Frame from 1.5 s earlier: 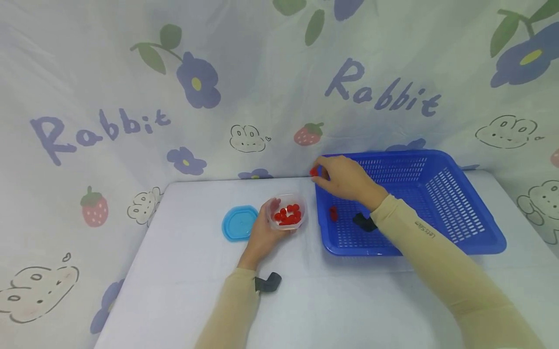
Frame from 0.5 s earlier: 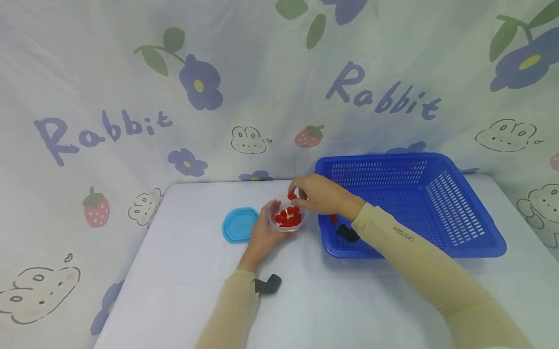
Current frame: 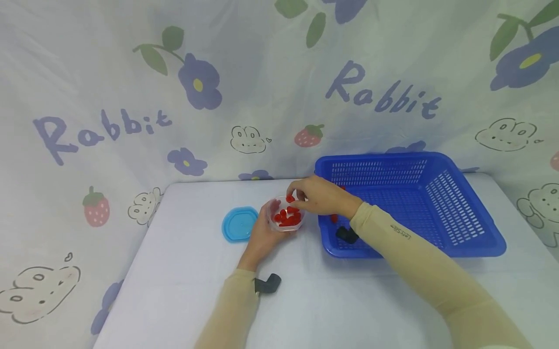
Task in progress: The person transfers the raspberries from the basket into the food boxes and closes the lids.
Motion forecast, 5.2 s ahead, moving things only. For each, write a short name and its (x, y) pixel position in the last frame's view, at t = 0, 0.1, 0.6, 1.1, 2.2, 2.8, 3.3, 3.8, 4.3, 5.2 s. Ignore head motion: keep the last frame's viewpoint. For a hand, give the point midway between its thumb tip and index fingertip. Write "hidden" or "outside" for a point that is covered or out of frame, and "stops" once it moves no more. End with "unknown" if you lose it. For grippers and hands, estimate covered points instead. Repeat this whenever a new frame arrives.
right hand: (280, 204) (279, 206) (280, 208) (279, 206) (285, 193) (304, 181) (319, 175) (327, 176) (332, 182) (335, 189)

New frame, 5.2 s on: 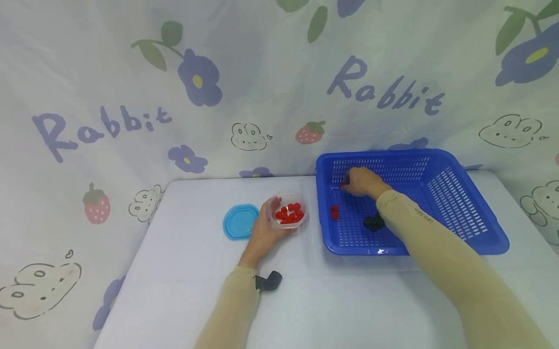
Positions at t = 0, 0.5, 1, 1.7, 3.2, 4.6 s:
red raspberry: (343, 188) (343, 186) (344, 185) (342, 179) (328, 162) (302, 183)
right hand: (336, 186) (336, 192) (336, 192) (333, 184) (319, 166) (294, 188)

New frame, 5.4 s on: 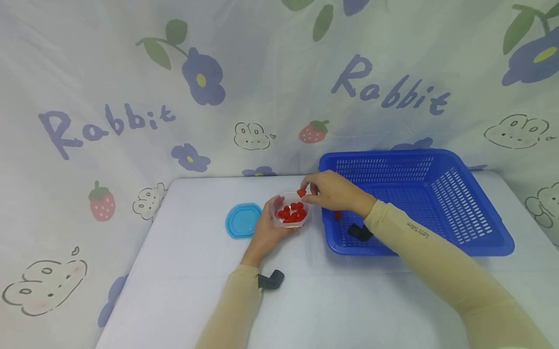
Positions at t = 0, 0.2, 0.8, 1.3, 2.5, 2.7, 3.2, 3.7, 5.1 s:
right hand: (293, 198) (295, 199) (292, 196) (293, 194) (308, 187) (314, 188) (322, 191) (326, 197) (331, 211)

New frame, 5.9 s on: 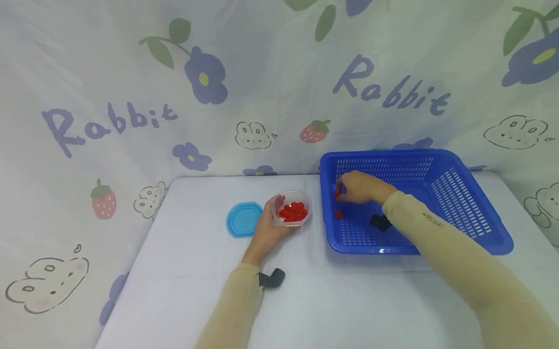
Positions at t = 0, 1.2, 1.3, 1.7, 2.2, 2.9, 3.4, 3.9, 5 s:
red raspberry: (337, 196) (328, 174) (326, 173) (317, 172) (303, 171) (284, 182) (283, 185) (287, 192) hidden
right hand: (330, 198) (318, 179) (316, 179) (308, 177) (294, 176) (275, 186) (273, 191) (279, 196) (295, 184)

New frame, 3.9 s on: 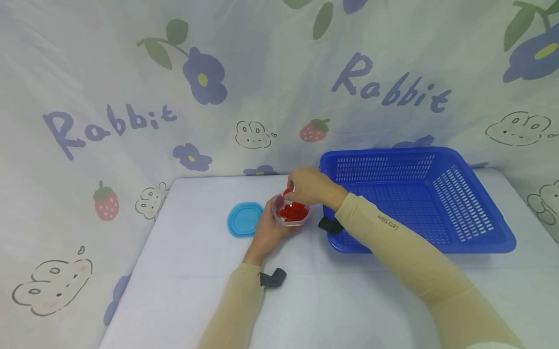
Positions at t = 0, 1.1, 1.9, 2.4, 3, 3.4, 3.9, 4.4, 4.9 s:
right hand: (279, 196) (295, 184) (316, 188) (327, 193) (330, 210) (332, 212) stops

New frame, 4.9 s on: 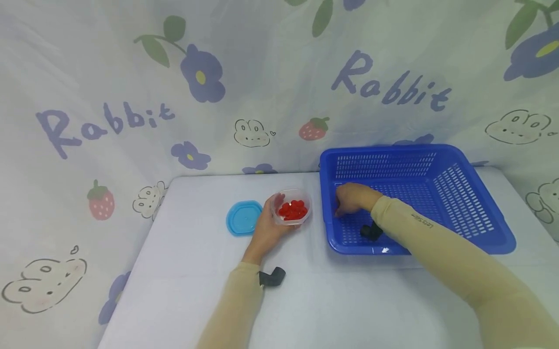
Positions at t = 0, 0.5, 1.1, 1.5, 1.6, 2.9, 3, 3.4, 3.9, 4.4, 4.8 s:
red raspberry: (337, 210) (337, 200) (337, 193) (337, 188) (337, 187) (308, 195) (305, 196) (294, 201) (285, 206) stops
right hand: (330, 215) (329, 209) (328, 198) (328, 193) (329, 192) (297, 198) (293, 198) (283, 203) (274, 207) stops

